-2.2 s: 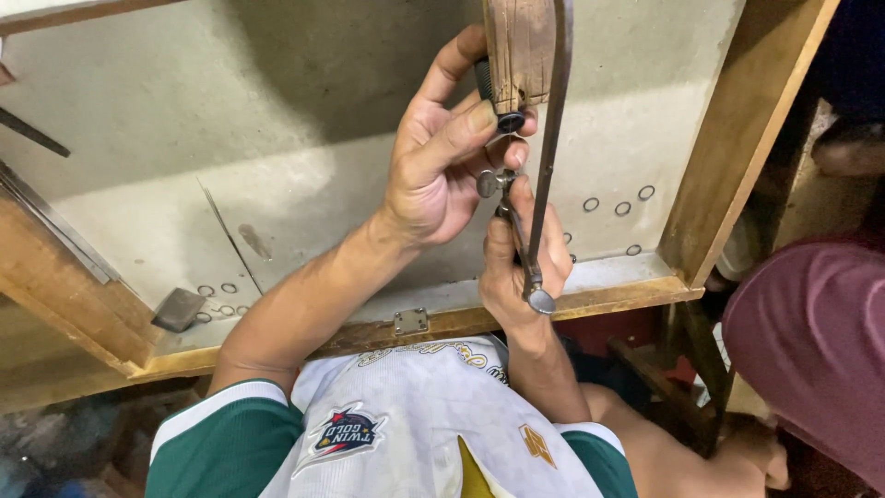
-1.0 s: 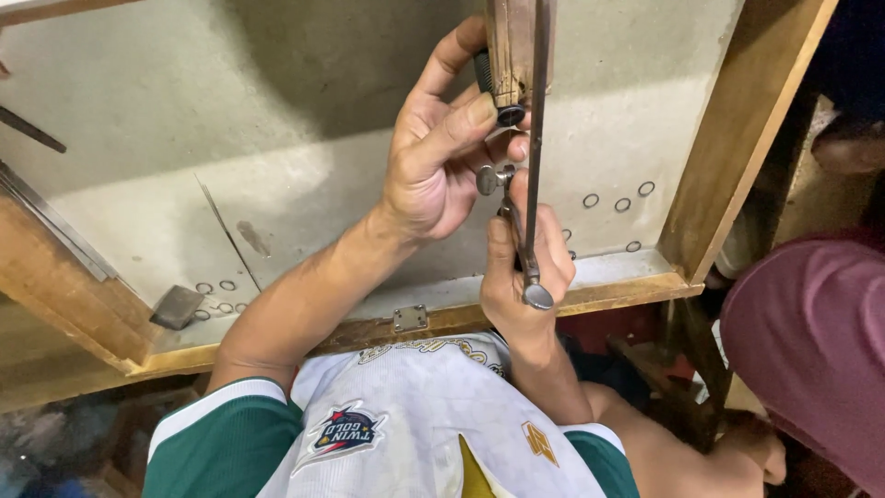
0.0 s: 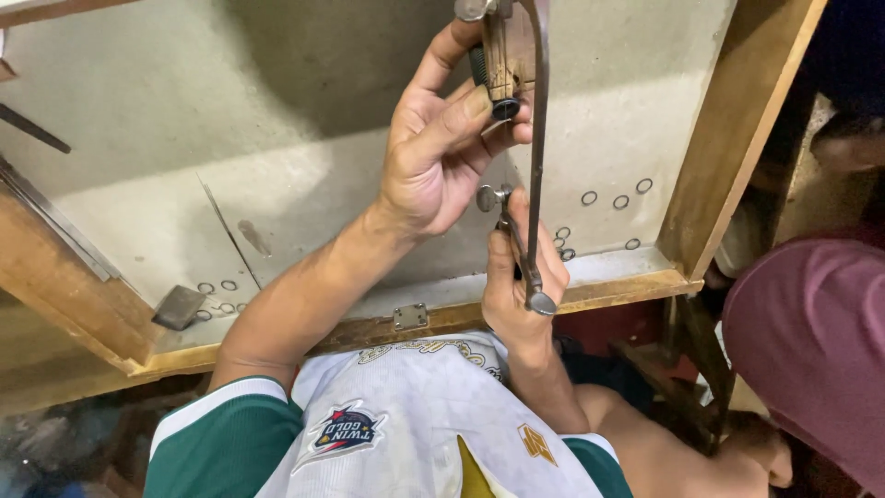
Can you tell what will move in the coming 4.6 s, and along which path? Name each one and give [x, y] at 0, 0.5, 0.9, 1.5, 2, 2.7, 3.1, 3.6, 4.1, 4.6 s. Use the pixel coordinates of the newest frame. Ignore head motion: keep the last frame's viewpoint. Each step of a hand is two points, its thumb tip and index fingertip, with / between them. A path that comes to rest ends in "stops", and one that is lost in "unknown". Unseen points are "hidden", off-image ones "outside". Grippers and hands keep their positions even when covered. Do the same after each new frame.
jeweler's saw with black handle: [536, 163] [523, 169] [520, 147] [519, 141] [527, 113] [518, 141] [518, 142] [517, 138] [524, 152] [526, 187]
left hand: [486, 103]/[482, 24] [483, 100]/[472, 17] [481, 92]/[470, 6] [481, 99]/[473, 10] [481, 94]/[475, 6] [482, 98]/[468, 5] [483, 97]/[469, 6] [479, 92]/[468, 5] [481, 100]/[473, 10] [483, 184]/[427, 47]
right hand: [500, 237]/[522, 195] [498, 243]/[518, 199] [497, 229]/[513, 183] [497, 223]/[515, 178] [495, 206]/[512, 158] [497, 222]/[514, 178] [496, 227]/[513, 182] [497, 223]/[512, 174] [503, 233]/[520, 188] [491, 269]/[512, 228]

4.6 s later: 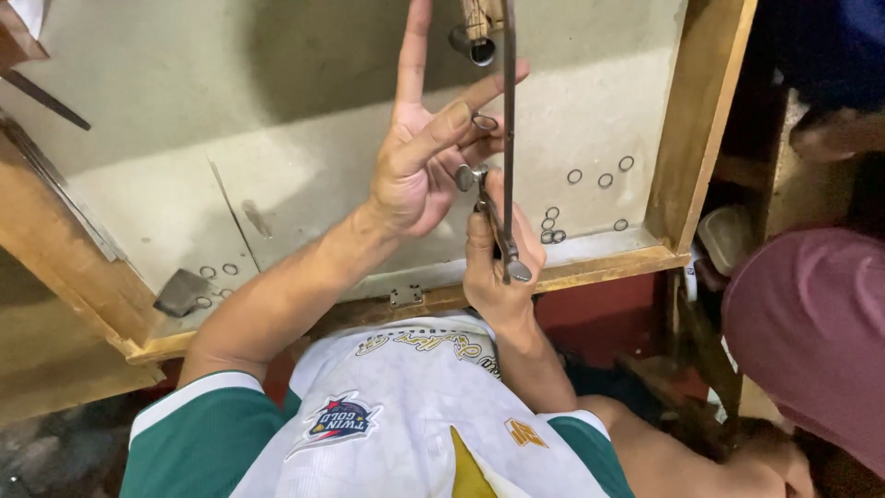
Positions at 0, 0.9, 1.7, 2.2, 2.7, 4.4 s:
jeweler's saw with black handle: [509, 138] [537, 164] [554, 156] [568, 165] [509, 163] [620, 173]
black wire coil: [472, 46] hidden hidden hidden hidden [453, 87]
small wire ring: [484, 123] hidden [454, 212] [453, 218] [449, 216] [496, 258]
left hand: [466, 117]/[416, 14] [419, 184]/[449, 160] [439, 223]/[438, 206] [434, 224]/[438, 221] [442, 235]/[433, 227] [470, 72]/[456, 87]
right hand: [480, 220]/[498, 179] [466, 247]/[474, 206] [467, 259]/[470, 211] [469, 264]/[474, 215] [464, 266]/[463, 211] [573, 219]/[599, 195]

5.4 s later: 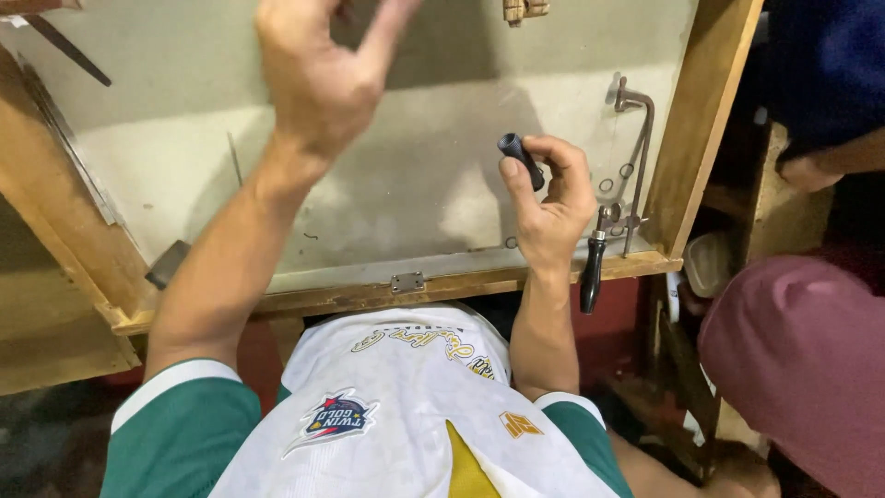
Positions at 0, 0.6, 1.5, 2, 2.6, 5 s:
black wire coil: [521, 160] [512, 213] [503, 219] [496, 223] [489, 233] [470, 212]
right hand: [509, 160]/[528, 144] [496, 215]/[517, 202] [487, 220]/[505, 209] [484, 222]/[504, 217] [478, 236]/[496, 233] [738, 195]/[706, 221]

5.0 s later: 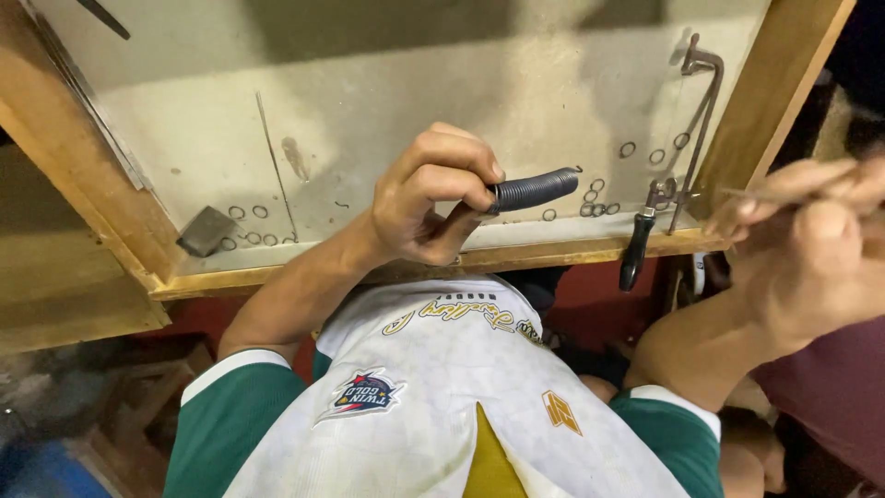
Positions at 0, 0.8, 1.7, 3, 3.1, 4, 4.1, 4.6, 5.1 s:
black wire coil: [534, 190] [539, 142] [535, 129] [533, 122] [537, 123] [544, 143] [549, 153] [543, 224] [537, 239]
thin metal needle file: [809, 199] [664, 299] [617, 283] [617, 291] [618, 292] [634, 224] [623, 222] [581, 276] [573, 289]
left hand: [484, 195]/[485, 197] [497, 154]/[494, 146] [492, 147]/[492, 139] [493, 144]/[492, 137] [493, 142]/[492, 137] [504, 146]/[505, 139] [508, 153]/[511, 146] [510, 197]/[513, 199] [502, 210]/[507, 216]
right hand: [824, 171]/[779, 199] [562, 209]/[586, 212] [533, 183]/[556, 183] [528, 172]/[546, 172] [528, 170]/[545, 170] [618, 160]/[614, 134] [572, 173]/[587, 140] [514, 221]/[563, 221] [509, 238]/[556, 240]

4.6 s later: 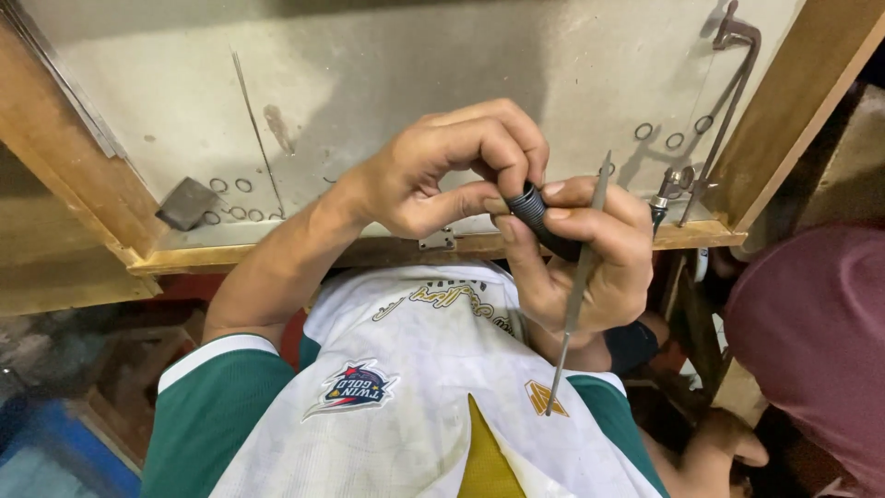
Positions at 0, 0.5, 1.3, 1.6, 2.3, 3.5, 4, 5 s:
black wire coil: [542, 225] [534, 242] [545, 187] [550, 187] [553, 195] [549, 197] [587, 162] [575, 88]
thin metal needle file: [579, 284] [570, 298] [581, 251] [587, 248] [587, 252] [574, 259] [617, 247] [771, 217]
left hand: [506, 196]/[510, 196] [497, 210]/[502, 215] [520, 163]/[523, 160] [521, 167]/[530, 163] [524, 168]/[532, 171] [527, 165]/[528, 169] [540, 31]/[541, 15] [553, 97]/[588, 56]
right hand: [511, 219]/[564, 223] [505, 237]/[555, 243] [530, 187]/[576, 180] [535, 191]/[584, 185] [535, 196]/[585, 195] [530, 190]/[576, 192] [580, 162]/[623, 169] [754, 76]/[737, 12]

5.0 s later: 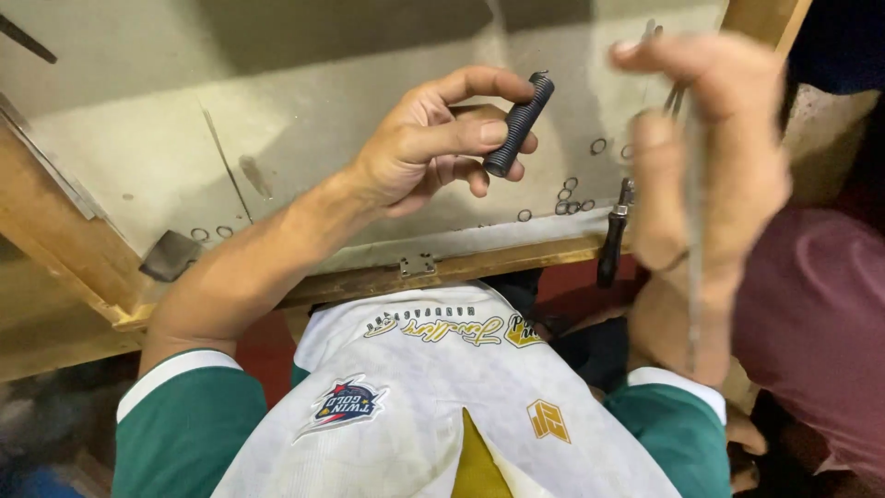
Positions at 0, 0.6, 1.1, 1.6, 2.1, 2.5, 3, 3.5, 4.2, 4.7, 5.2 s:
black wire coil: [519, 125] [491, 103] [508, 55] [519, 13] outside outside outside outside outside outside outside
left hand: [498, 136]/[528, 94] [478, 128]/[499, 81] [499, 88]/[519, 27] [508, 41]/outside [516, 26]/outside [516, 22]/outside [517, 24]/outside [518, 19]/outside [513, 18]/outside [511, 11]/outside [508, 7]/outside

